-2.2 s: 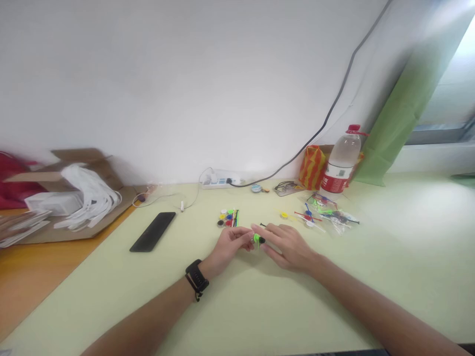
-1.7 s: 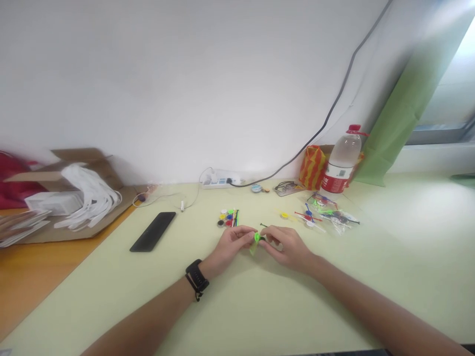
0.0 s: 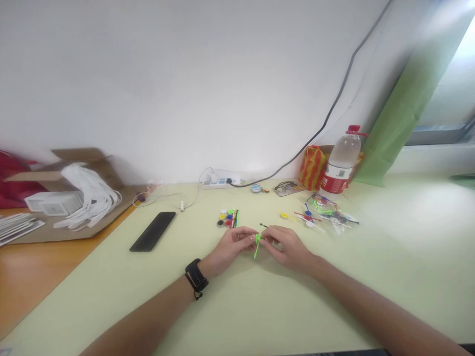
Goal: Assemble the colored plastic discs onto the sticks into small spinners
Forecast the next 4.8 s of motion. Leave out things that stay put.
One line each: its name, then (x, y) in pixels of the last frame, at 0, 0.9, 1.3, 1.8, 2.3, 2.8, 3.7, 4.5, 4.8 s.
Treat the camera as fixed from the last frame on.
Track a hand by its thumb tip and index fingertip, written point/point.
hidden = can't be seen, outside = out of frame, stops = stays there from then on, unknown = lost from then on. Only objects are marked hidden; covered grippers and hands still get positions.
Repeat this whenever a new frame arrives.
green plastic spinner: (258, 239) (256, 237) (253, 232) (250, 228) (249, 226) (253, 229) (277, 224) stops
black arrow stick: (263, 225) (263, 225) (266, 227) (266, 239) (258, 255) (259, 251) (259, 251) (255, 259) (253, 264)
left hand: (257, 238)/(259, 236) (255, 236)/(257, 234) (252, 231)/(253, 230) (249, 227)/(251, 226) (246, 227)/(244, 227) (253, 236)/(244, 233) (262, 254)/(264, 250) (258, 249)/(261, 246) (258, 247)/(258, 244)
right hand: (264, 242)/(266, 246) (266, 240)/(282, 254) (271, 230)/(274, 235) (272, 243)/(270, 245) (265, 249)/(264, 253) (259, 233)/(258, 238) (283, 220)/(283, 222) (265, 256)/(260, 260) (264, 262)/(258, 265)

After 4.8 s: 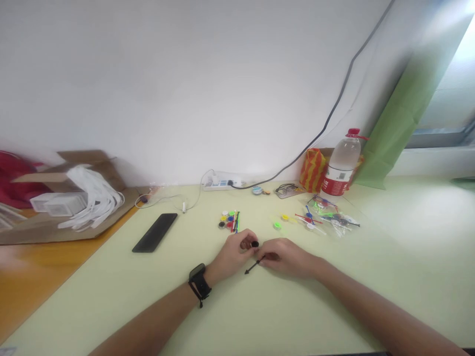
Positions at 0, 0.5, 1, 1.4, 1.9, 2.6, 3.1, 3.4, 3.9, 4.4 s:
black plastic disc: (255, 244) (252, 235) (255, 240) (256, 239) (256, 239) (257, 241) (258, 237) (256, 236) (255, 234) (250, 231)
black arrow stick: (255, 265) (256, 246) (258, 242) (253, 242) (251, 244) (254, 245) (260, 238) (258, 235) stops
left hand: (259, 249)/(259, 246) (256, 237)/(256, 234) (255, 234)/(259, 239) (260, 244)/(261, 239) (258, 244)/(259, 237) (260, 249)/(259, 242) (258, 240)/(257, 233) (257, 239)/(255, 233) (256, 236)/(253, 231) (252, 230)/(252, 228)
right hand: (265, 263)/(259, 266) (263, 247)/(264, 251) (264, 242)/(259, 244) (264, 242)/(263, 243) (266, 240)/(264, 238) (266, 240)/(263, 238) (270, 230)/(264, 222) (267, 232)/(268, 248) (277, 218)/(284, 228) (291, 217)/(293, 217)

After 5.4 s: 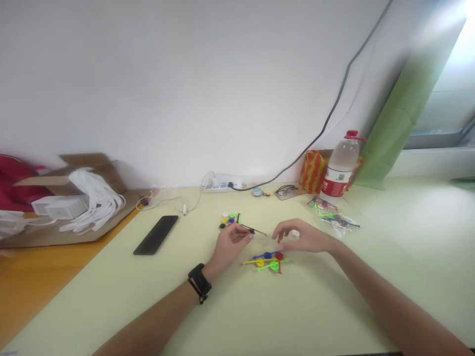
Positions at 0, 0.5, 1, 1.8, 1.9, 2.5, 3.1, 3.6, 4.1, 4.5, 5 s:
black plastic disc: (252, 230) (258, 243) (265, 248) stops
black arrow stick: (255, 230) (258, 241) (267, 247) stops
yellow plastic spinner: (260, 263) (260, 263) (259, 264) (254, 261) (254, 261) (249, 256) stops
blue plastic spinner: (266, 256) (266, 256) (265, 257) (263, 253) (263, 255) (261, 253) (258, 252) stops
white plastic spinner: (294, 233) (287, 241) (273, 249) stops
clear plastic bag: hidden hidden hidden hidden hidden hidden hidden hidden (273, 155) (264, 185) (252, 201)
left hand: (254, 238)/(249, 235) (254, 244)/(257, 247) (270, 278)/(273, 245) (264, 263)/(272, 248) (266, 265)/(270, 249) (261, 260)/(270, 251) (256, 218)/(258, 203) (272, 193)/(270, 184) (267, 160)/(267, 153) (248, 184)/(242, 161) (239, 189)/(237, 195)
right hand: (278, 250)/(276, 243) (285, 229)/(291, 234) (268, 238)/(268, 243) (278, 266)/(276, 251) (278, 263)/(280, 253) (278, 261)/(281, 254) (278, 216)/(276, 213) (293, 201)/(289, 195) (297, 165)/(295, 156) (272, 191)/(269, 191) (272, 204)/(267, 199)

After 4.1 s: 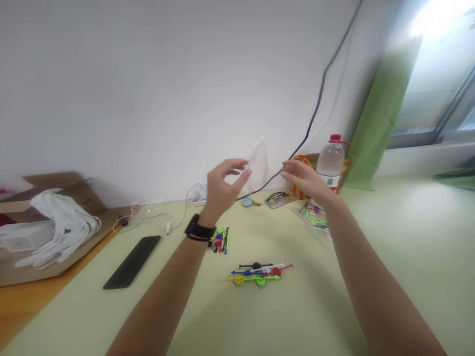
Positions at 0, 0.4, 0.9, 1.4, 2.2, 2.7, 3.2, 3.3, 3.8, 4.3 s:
clear plastic bag: (256, 166) (248, 199) (238, 216) (239, 230) (230, 232) (228, 234) (230, 232) (231, 225) (246, 216) (228, 216)
left hand: (250, 172)/(250, 164) (230, 199)/(223, 174) (222, 205)/(222, 210) (233, 227)/(237, 221) (239, 216)/(245, 219) (243, 218)/(254, 223) (241, 216)/(246, 212) (239, 213)/(245, 204) (255, 241)/(256, 199) (233, 223)/(228, 192)
right hand: (283, 174)/(281, 164) (257, 205)/(255, 205) (260, 218)/(254, 213) (250, 211)/(241, 200) (244, 210)/(241, 206) (241, 245)/(226, 232) (250, 253)/(226, 230) (250, 235)/(229, 218) (248, 191)/(237, 211) (254, 212)/(257, 216)

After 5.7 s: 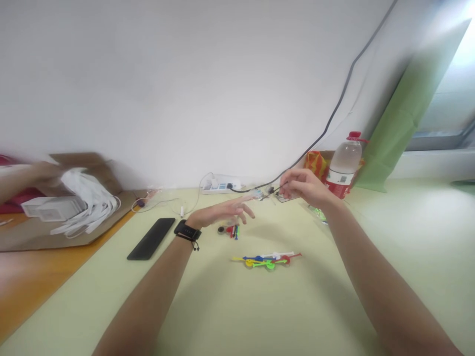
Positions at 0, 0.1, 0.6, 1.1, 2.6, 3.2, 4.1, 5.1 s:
black plastic disc: (271, 190) (268, 197) (235, 221) (236, 221) (234, 219) (232, 220) (232, 223) (237, 209)
black arrow stick: (271, 192) (268, 199) (233, 223) (235, 223) (234, 221) (232, 222) (231, 224) (238, 209)
red plastic spinner: (285, 259) (285, 259) (285, 259) (285, 259) (287, 261) (287, 262) (281, 186) (249, 203)
white plastic spinner: (276, 255) (276, 255) (276, 255) (271, 236) (241, 218) (239, 218) (240, 221) (245, 205)
clear plastic bag: (245, 206) (245, 206) (244, 207) (247, 208) (245, 205) (244, 204) (245, 205) (246, 189)
left hand: (246, 210)/(257, 198) (248, 210)/(260, 199) (248, 209)/(259, 201) (246, 209)/(257, 200) (240, 202)/(256, 198) (239, 202)/(255, 198) (241, 202)/(259, 199) (229, 183)/(252, 177)
right hand: (284, 188)/(282, 186) (280, 192)/(278, 192) (281, 219)/(284, 221) (277, 245)/(280, 241) (297, 251)/(288, 247) (295, 254)/(287, 250) (294, 182)/(294, 181) (276, 259)/(272, 253)

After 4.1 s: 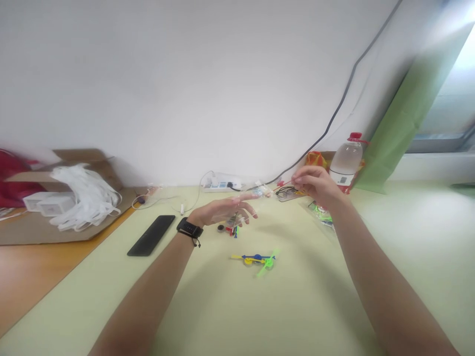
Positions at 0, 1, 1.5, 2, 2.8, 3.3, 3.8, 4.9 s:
black plastic disc: (232, 220) (237, 207) (239, 209) (249, 209) (257, 218) (262, 224) (264, 224) hidden
black arrow stick: (232, 221) (238, 207) (241, 208) (251, 209) (259, 216) (265, 220) (268, 222) (261, 219)
blue plastic spinner: (258, 257) (258, 257) (258, 257) (257, 256) (258, 243) (271, 175) (270, 183) (257, 210)
red plastic spinner: (281, 184) (249, 200) (249, 201) (244, 206) (252, 214) (257, 214) (260, 215) (250, 216)
white plastic spinner: (240, 218) (245, 203) (248, 203) hidden hidden hidden hidden hidden
clear plastic bag: (245, 203) (247, 187) (248, 188) (247, 196) (252, 206) stops
left hand: (241, 200)/(260, 198) (229, 180)/(253, 176) (239, 183)/(253, 183) (246, 196)/(243, 197) (261, 231)/(260, 224) (265, 230)/(263, 220) (266, 230)/(263, 222) (261, 225)/(258, 221)
right hand: (295, 181)/(295, 180) (275, 257)/(271, 251) (273, 261)/(267, 246) (269, 275)/(254, 258) (270, 246)/(258, 246) (271, 178)/(268, 179) (271, 182)/(272, 183) (273, 223)/(271, 223)

